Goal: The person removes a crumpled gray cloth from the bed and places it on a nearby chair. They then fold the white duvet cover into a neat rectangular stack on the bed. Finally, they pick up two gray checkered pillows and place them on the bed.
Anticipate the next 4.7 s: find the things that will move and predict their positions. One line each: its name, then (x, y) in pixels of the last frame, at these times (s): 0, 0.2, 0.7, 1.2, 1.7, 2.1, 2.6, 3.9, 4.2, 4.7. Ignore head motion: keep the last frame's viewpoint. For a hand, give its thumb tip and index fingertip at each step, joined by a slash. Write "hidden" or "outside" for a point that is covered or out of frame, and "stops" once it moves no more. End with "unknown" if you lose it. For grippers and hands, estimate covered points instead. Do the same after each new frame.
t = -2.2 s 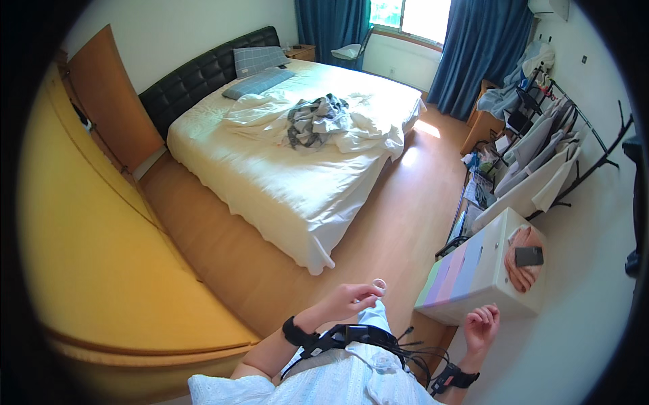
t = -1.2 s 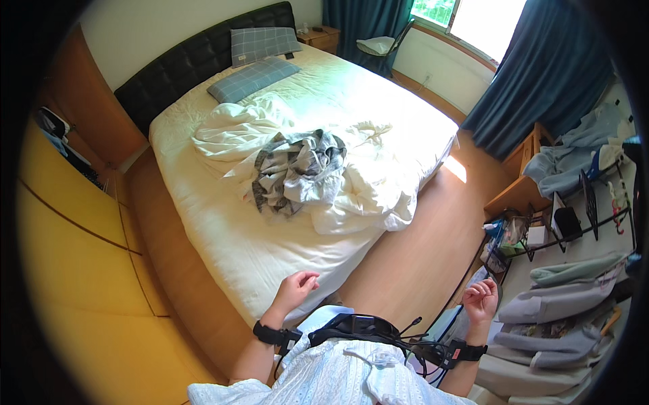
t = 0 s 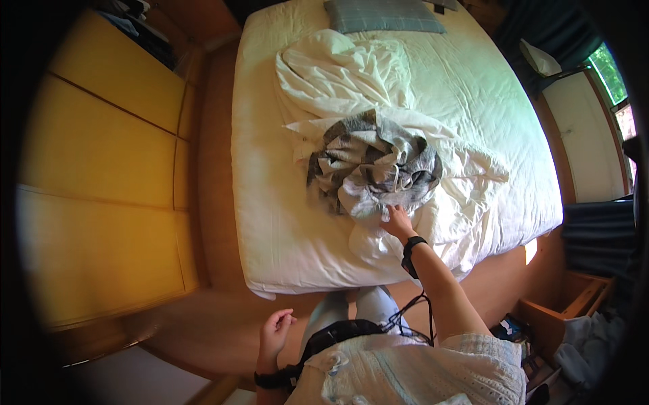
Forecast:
gray patterned cloth: (373, 165) (374, 168) (359, 248) (362, 384) outside outside outside outside outside hidden
left hand: (288, 317)/(289, 312) (286, 321)/(288, 316) (346, 268)/(335, 238) (372, 347)/(382, 316) (448, 382)/(440, 386) (490, 386)/(483, 388) outside outside outside/(445, 404) (449, 383)/(447, 379)
right hand: (382, 225)/(387, 206) (387, 223)/(395, 206) (353, 334)/(352, 332) outside outside outside outside unknown

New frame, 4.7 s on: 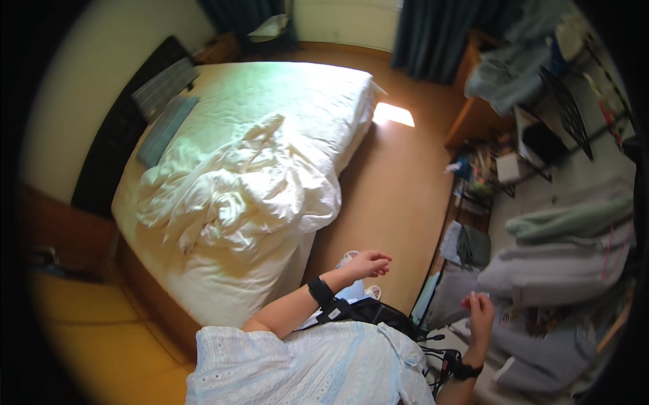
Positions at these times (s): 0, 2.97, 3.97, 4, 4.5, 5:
white duvet cover: (243, 187) (173, 220) (187, 261) (185, 260) (98, 152) (171, 192)
left hand: (388, 261)/(390, 261) (217, 305)/(222, 298) outside outside (88, 310)/(83, 295) (156, 266)/(170, 269)
right hand: (471, 297)/(466, 303) (217, 282)/(218, 288) (278, 256)/(286, 251) (272, 251)/(279, 248) (228, 17)/(227, 5) (207, 134)/(206, 143)

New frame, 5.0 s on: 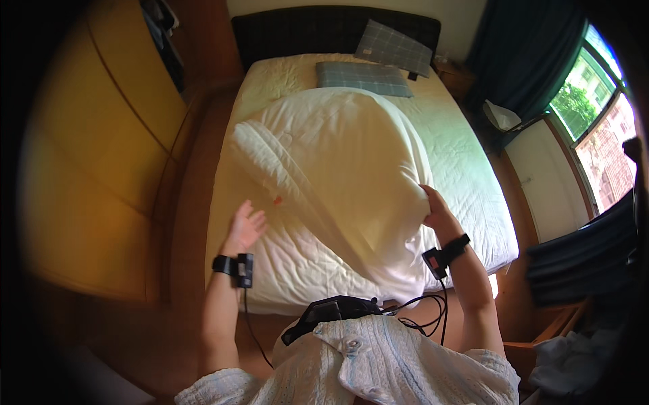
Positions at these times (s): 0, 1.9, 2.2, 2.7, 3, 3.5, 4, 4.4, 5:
white duvet cover: (340, 177) (288, 219) (280, 250) (299, 231) (312, 203) (317, 171) (298, 196) (303, 200) (344, 190)
left hand: (245, 201)/(251, 208) (162, 391)/(144, 379) unknown
right hand: (422, 185)/(411, 186) (373, 247)/(371, 250) (351, 267)/(352, 271) (386, 238)/(384, 239) (430, 227)/(429, 227) (309, 278)/(290, 265) (314, 213)/(305, 214) (354, 148)/(348, 153) (410, 267)/(412, 263)

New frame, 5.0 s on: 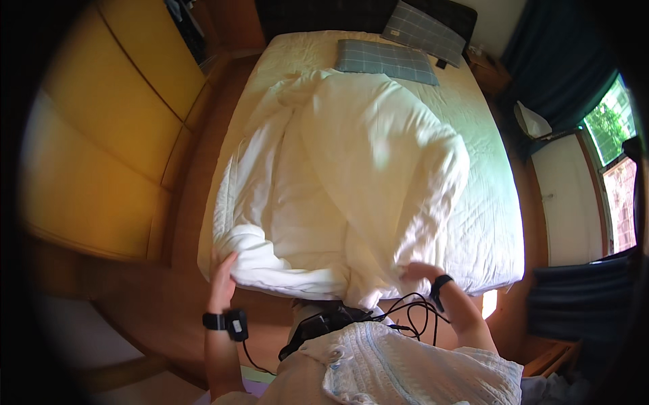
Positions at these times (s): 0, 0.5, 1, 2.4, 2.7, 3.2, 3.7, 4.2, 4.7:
white duvet cover: (335, 182) (348, 191) (340, 190) (272, 195) (267, 194) (287, 195) (270, 189) (262, 198) (259, 200)
left hand: (232, 252)/(234, 243) (212, 282)/(221, 275) (145, 300)/(137, 296) (329, 280)/(322, 279) (296, 253)/(313, 267) (287, 225)/(301, 227) (311, 262)/(309, 257) (302, 261)/(283, 232) (303, 260)/(300, 253)
right hand: (398, 275)/(402, 269) (409, 256)/(412, 251) (393, 266)/(397, 269) (305, 256)/(308, 245) (311, 231)/(309, 230) (384, 294)/(373, 290) (292, 261)/(308, 229) (312, 247)/(319, 249) (304, 257)/(301, 242)

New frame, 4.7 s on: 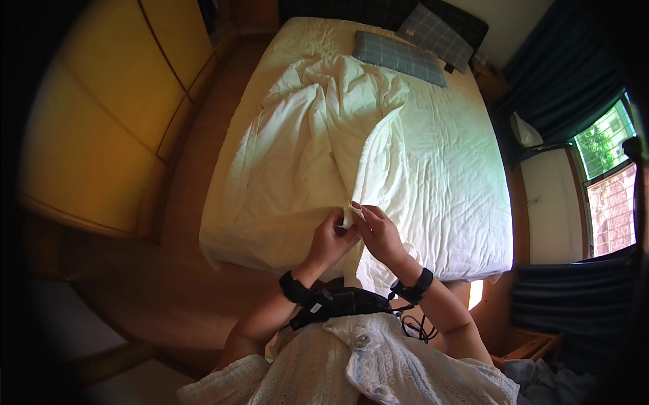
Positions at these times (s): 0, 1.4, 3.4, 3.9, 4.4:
white duvet cover: (314, 162) (400, 201) (464, 127) (412, 157) (393, 170)
left hand: (355, 225)/(349, 220) (353, 263)/(347, 249) (342, 185)/(340, 170) (456, 207)/(455, 203) (363, 195)/(349, 194)
right hand: (360, 221)/(357, 207) (528, 328)/(519, 331) (613, 154)/(616, 153) (495, 203)/(492, 188) (490, 204)/(484, 194)

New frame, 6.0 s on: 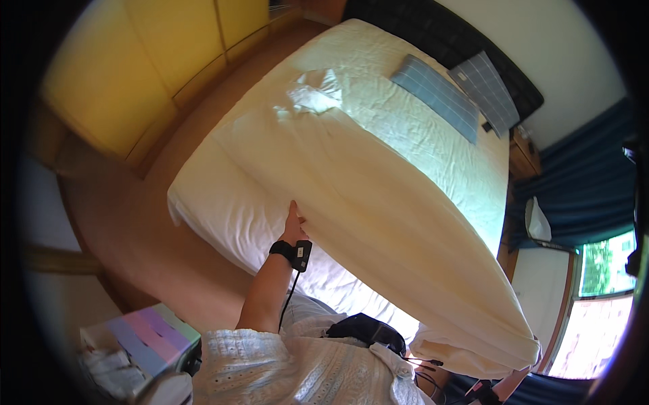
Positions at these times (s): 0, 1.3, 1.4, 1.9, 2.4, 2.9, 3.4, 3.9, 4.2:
white duvet cover: (375, 218) (503, 132) (512, 157) (399, 177) (362, 175) (352, 177) (369, 193) (372, 203) (374, 203)
left hand: (294, 201)/(313, 210) (158, 32)/(172, 23) (132, 65)/(146, 52) (335, 201)/(337, 189) (363, 269)/(365, 263) (354, 255)/(360, 257) (366, 247)/(366, 245) (296, 232)/(302, 227) (329, 264)/(334, 256)
right hand: (519, 355)/(524, 347) (599, 254)/(601, 253) (602, 284)/(606, 278) (461, 264)/(464, 255) (368, 239)/(368, 247) (373, 235)/(371, 235) (393, 277)/(389, 280) (378, 283)/(384, 279) (343, 283)/(358, 245)

